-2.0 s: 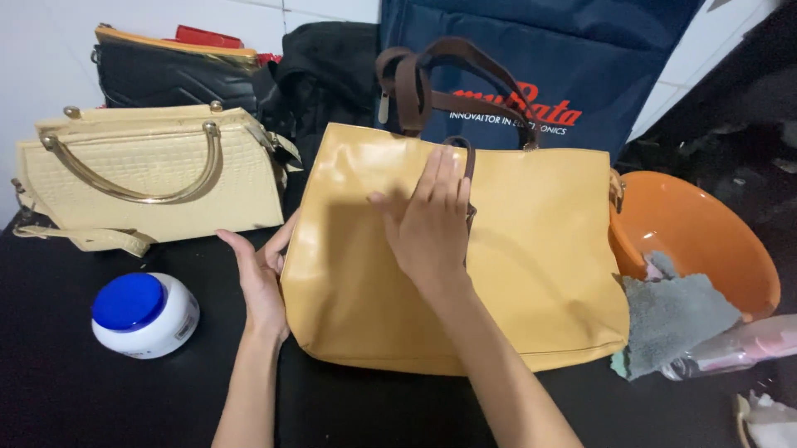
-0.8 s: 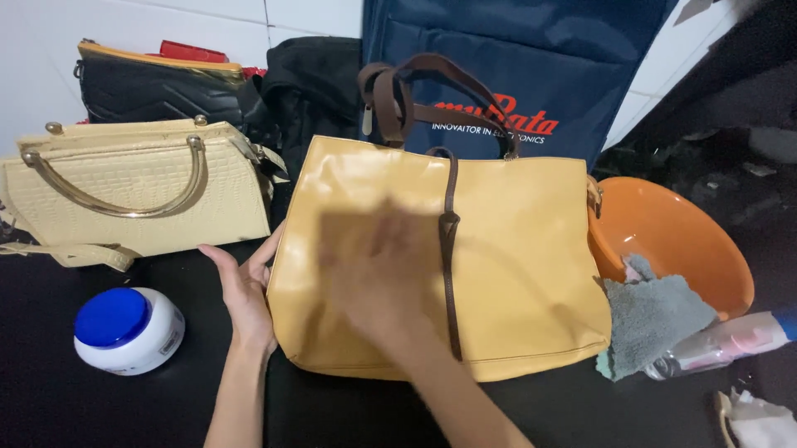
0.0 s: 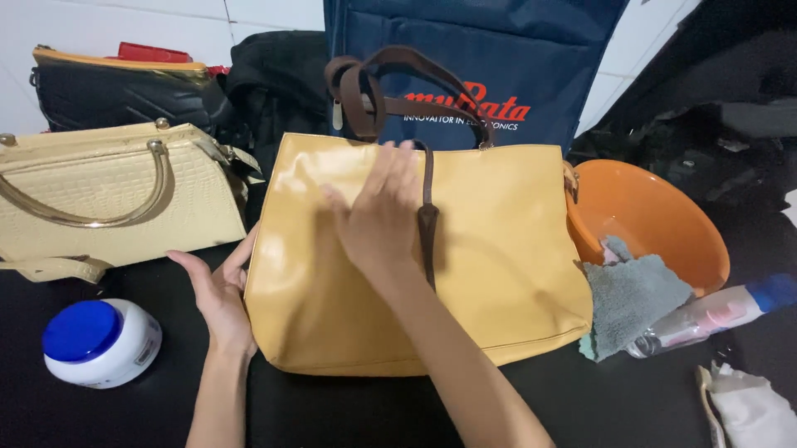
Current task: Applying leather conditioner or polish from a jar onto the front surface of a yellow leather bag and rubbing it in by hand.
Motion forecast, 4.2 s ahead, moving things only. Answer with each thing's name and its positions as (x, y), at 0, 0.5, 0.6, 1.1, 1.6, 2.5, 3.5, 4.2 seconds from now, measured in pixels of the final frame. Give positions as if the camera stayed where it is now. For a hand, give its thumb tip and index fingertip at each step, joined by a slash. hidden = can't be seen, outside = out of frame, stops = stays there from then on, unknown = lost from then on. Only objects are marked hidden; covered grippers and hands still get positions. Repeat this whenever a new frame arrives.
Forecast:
yellow leather bag with brown handles: (418, 255) (423, 255) (425, 258) (435, 337) stops
white cream jar: (107, 350) (107, 350) (107, 350) (107, 350) (103, 333) outside (384, 380) outside
blue jar lid: (81, 330) (81, 330) (81, 330) (81, 330) (81, 316) (475, 442) (419, 377) (479, 412)
left hand: (168, 258)/(264, 217) (179, 249)/(271, 218) (194, 240)/(273, 219) (206, 307)/(114, 288) (158, 323)/(56, 325) outside/(445, 401) (396, 387)/(407, 366) outside/(465, 396)
right hand: (320, 194)/(384, 151) (338, 259)/(345, 239) (412, 267)/(360, 251) (550, 291)/(484, 272) (553, 299)/(487, 286) outside/(466, 402) (527, 335)/(413, 391) (518, 363)/(528, 280)

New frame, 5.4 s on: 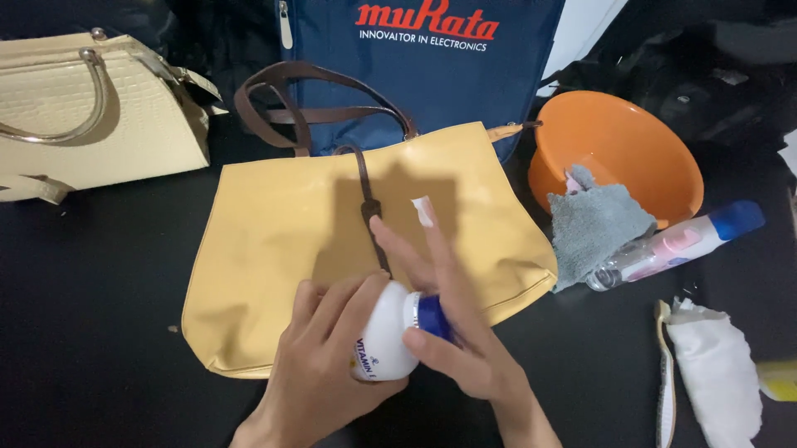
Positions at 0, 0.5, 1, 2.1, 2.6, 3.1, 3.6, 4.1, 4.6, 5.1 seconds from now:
white cream jar: (384, 332) (388, 338) (376, 337) (73, 250) (62, 258) stops
blue jar lid: (435, 322) (427, 337) (406, 348) (38, 229) (27, 235) stops
left hand: (410, 346)/(386, 284) (400, 336)/(397, 297) (399, 327)/(396, 302) (119, 231)/(11, 242) (134, 186)/(194, 223) (172, 184)/(221, 165) (164, 185)/(233, 177) (168, 183)/(235, 180) (170, 181)/(234, 172) (168, 186)/(233, 170)
right hand: (405, 323)/(420, 206) (425, 279)/(407, 206) (408, 291)/(410, 208) (500, 221)/(437, 207) (492, 231)/(434, 218) (392, 282)/(362, 229) (348, 232)/(325, 200) (313, 263)/(320, 196) (244, 273)/(285, 191) (205, 252)/(273, 169)

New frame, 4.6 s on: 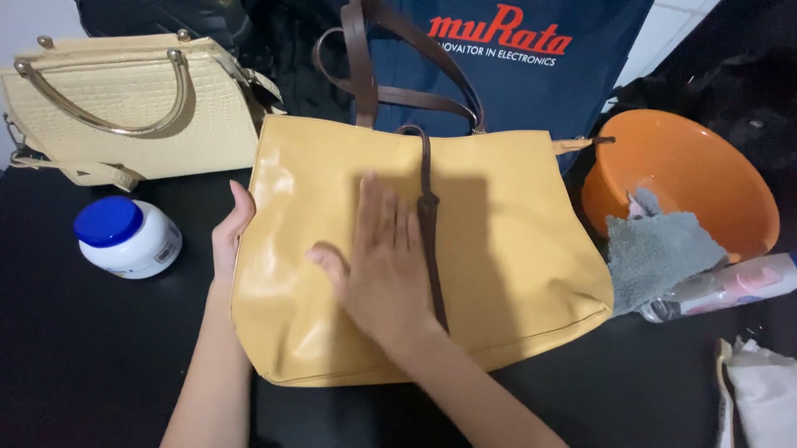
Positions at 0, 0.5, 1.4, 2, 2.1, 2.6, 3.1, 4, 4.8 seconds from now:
left hand: (239, 179)/(295, 173) (236, 183)/(293, 171) (239, 179)/(299, 170) (206, 181)/(269, 201) (205, 184)/(249, 209) (203, 182)/(280, 182) (201, 177)/(281, 172) (200, 177)/(281, 171) (189, 175)/(281, 163)
right hand: (299, 273)/(345, 195) (266, 249)/(334, 173) (253, 265)/(321, 180) (256, 273)/(316, 192) (216, 301)/(278, 199) (246, 276)/(285, 189) (314, 254)/(350, 201) (263, 311)/(289, 224) (294, 285)/(275, 248)

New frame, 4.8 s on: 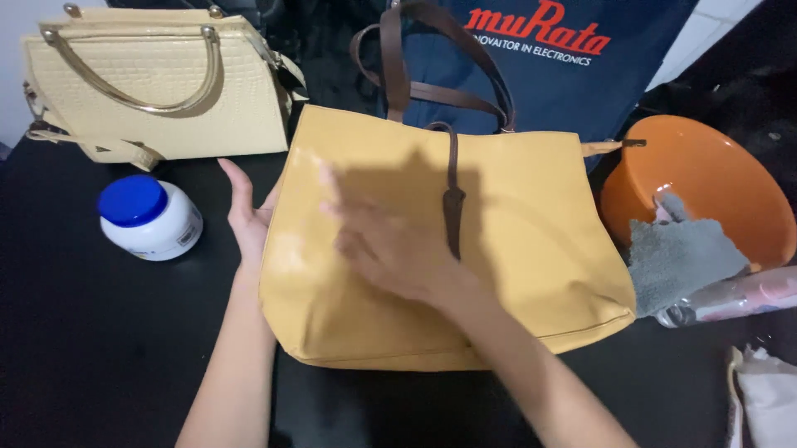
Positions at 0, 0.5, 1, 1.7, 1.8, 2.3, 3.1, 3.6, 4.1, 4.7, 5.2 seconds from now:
left hand: (226, 161)/(314, 153) (223, 159)/(311, 148) (245, 164)/(298, 181) (238, 161)/(319, 154) (240, 163)/(318, 156) (242, 165)/(317, 155) (233, 161)/(319, 153) (235, 165)/(315, 162) (236, 166)/(308, 169) (230, 166)/(312, 166) (239, 156)/(308, 165)
right hand: (324, 279)/(305, 240) (282, 318)/(256, 285) (296, 295)/(273, 243) (321, 301)/(275, 280) (326, 304)/(270, 271) (281, 331)/(254, 281) (274, 322)/(267, 312) (317, 260)/(301, 212) (306, 301)/(277, 248) (332, 282)/(301, 268) (348, 339)/(318, 277)

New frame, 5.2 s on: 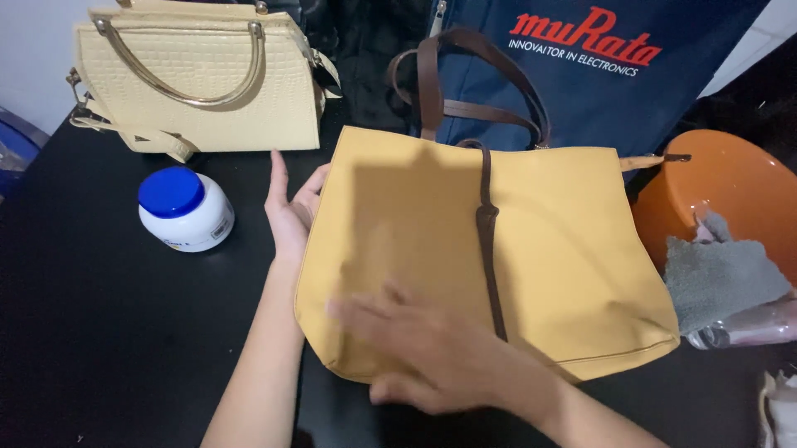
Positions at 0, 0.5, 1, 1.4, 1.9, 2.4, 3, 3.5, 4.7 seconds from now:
yellow leather bag with brown handles: (482, 261) (480, 257) (463, 222) (465, 215) (464, 216) (467, 217) stops
left hand: (275, 153)/(342, 166) (324, 175)/(338, 186) (290, 160)/(341, 151) (293, 191)/(325, 177) (301, 189)/(335, 167) (289, 186)/(321, 171) (275, 176)/(327, 161) (266, 167)/(338, 148) (250, 167)/(340, 151)
right hand: (381, 346)/(351, 280) (390, 397)/(384, 356) (349, 319)/(361, 268) (364, 319)/(392, 220) (387, 288)/(382, 232) (366, 317)/(382, 231) (357, 268)/(365, 194) (298, 298)/(303, 202) (365, 224)/(356, 176)

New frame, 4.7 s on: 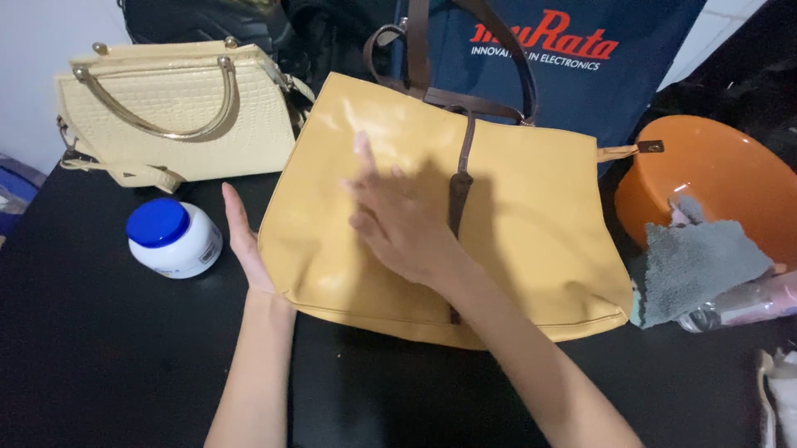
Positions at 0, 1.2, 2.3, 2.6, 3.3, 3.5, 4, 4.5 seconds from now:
yellow leather bag with brown handles: (447, 221) (447, 227) (454, 235) (455, 234) (453, 234) (452, 229) (449, 239) (448, 236)
left hand: (228, 191)/(316, 168) (230, 181)/(313, 175) (249, 183)/(327, 176) (251, 185)/(328, 178) (253, 186)/(328, 182) (251, 189)/(330, 182) (266, 189)/(311, 174) (267, 190)/(317, 171)
right hand: (343, 235)/(333, 190) (342, 253)/(364, 172) (353, 199)/(378, 144) (371, 189)/(396, 137) (371, 189)/(426, 152) (355, 258)/(393, 200) (433, 313)/(416, 256) (431, 300)/(422, 248)

